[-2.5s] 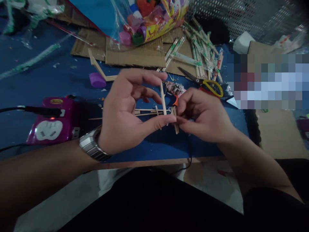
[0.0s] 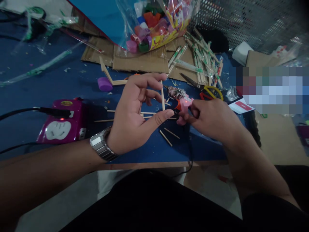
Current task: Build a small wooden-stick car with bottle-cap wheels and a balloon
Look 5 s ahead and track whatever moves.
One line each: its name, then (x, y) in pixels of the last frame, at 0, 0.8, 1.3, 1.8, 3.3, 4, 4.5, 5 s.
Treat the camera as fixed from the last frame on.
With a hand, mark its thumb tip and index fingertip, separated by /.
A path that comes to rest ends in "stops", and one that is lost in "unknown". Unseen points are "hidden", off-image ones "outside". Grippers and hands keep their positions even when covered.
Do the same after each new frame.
short wooden stick: (163, 95) (173, 117) (181, 133) (173, 111) (177, 122) (167, 97) (170, 104) (171, 105)
pink hot glue gun: (183, 101) (187, 84) (197, 58) (217, 61) (214, 84) (224, 91) (218, 101) (212, 111)
left hand: (179, 123)/(165, 91) (181, 140)/(178, 116) (185, 152)/(184, 137) (181, 132)/(163, 118) (182, 138)/(183, 106) (175, 114)/(166, 80) (178, 122)/(170, 84) (180, 126)/(172, 85)
right hand: (181, 114)/(192, 116) (191, 103)/(204, 99) (196, 82)/(206, 92) (196, 94)/(200, 87) (173, 117)/(184, 101) (200, 114)/(200, 108) unknown

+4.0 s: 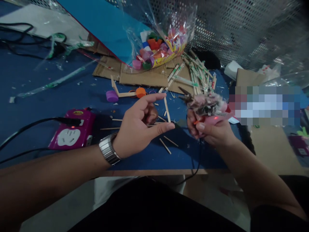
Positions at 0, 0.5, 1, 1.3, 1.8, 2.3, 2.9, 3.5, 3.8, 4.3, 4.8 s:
short wooden stick: (167, 110) (169, 116) (170, 117) (170, 117) (171, 118) stops
pink hot glue gun: (210, 110) (208, 120) (207, 129) stops
left hand: (173, 124)/(166, 96) (176, 131)/(169, 99) (178, 135)/(171, 100) (178, 137)/(172, 101) (179, 139)/(173, 102) (180, 139)/(173, 103) (180, 139)/(174, 104) (178, 138)/(175, 104) (179, 139)/(175, 104) (179, 141)/(176, 104) (179, 141)/(176, 105)

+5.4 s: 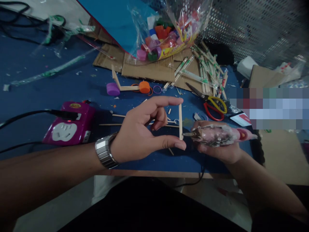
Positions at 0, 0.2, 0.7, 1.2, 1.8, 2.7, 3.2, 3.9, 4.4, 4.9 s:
short wooden stick: (181, 122) (181, 122) (181, 123) (181, 124) (182, 126) (182, 127) (183, 129) stops
left hand: (187, 148)/(186, 104) (188, 147)/(186, 104) (186, 148)/(186, 105) (187, 149)/(186, 105) (187, 150)/(188, 107) (186, 152)/(190, 109) (188, 154)/(193, 111) (188, 153)/(191, 110) (189, 156)/(191, 112) (187, 156)/(191, 110)
right hand: (194, 148)/(194, 148) (193, 147)/(192, 147) (194, 147)/(191, 144) (194, 147)/(191, 143) (195, 148)/(191, 143) (195, 148)/(190, 142) (195, 147)/(190, 142) (195, 147)/(190, 142) (196, 146)/(191, 144) (196, 146)/(192, 146)

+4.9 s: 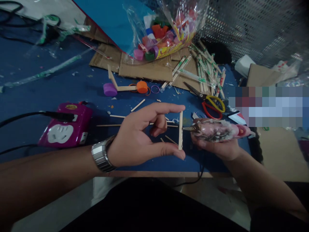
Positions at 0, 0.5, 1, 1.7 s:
right hand: (194, 145)/(191, 146) (194, 145)/(190, 144) (194, 144)/(192, 144) (195, 143)/(188, 135)

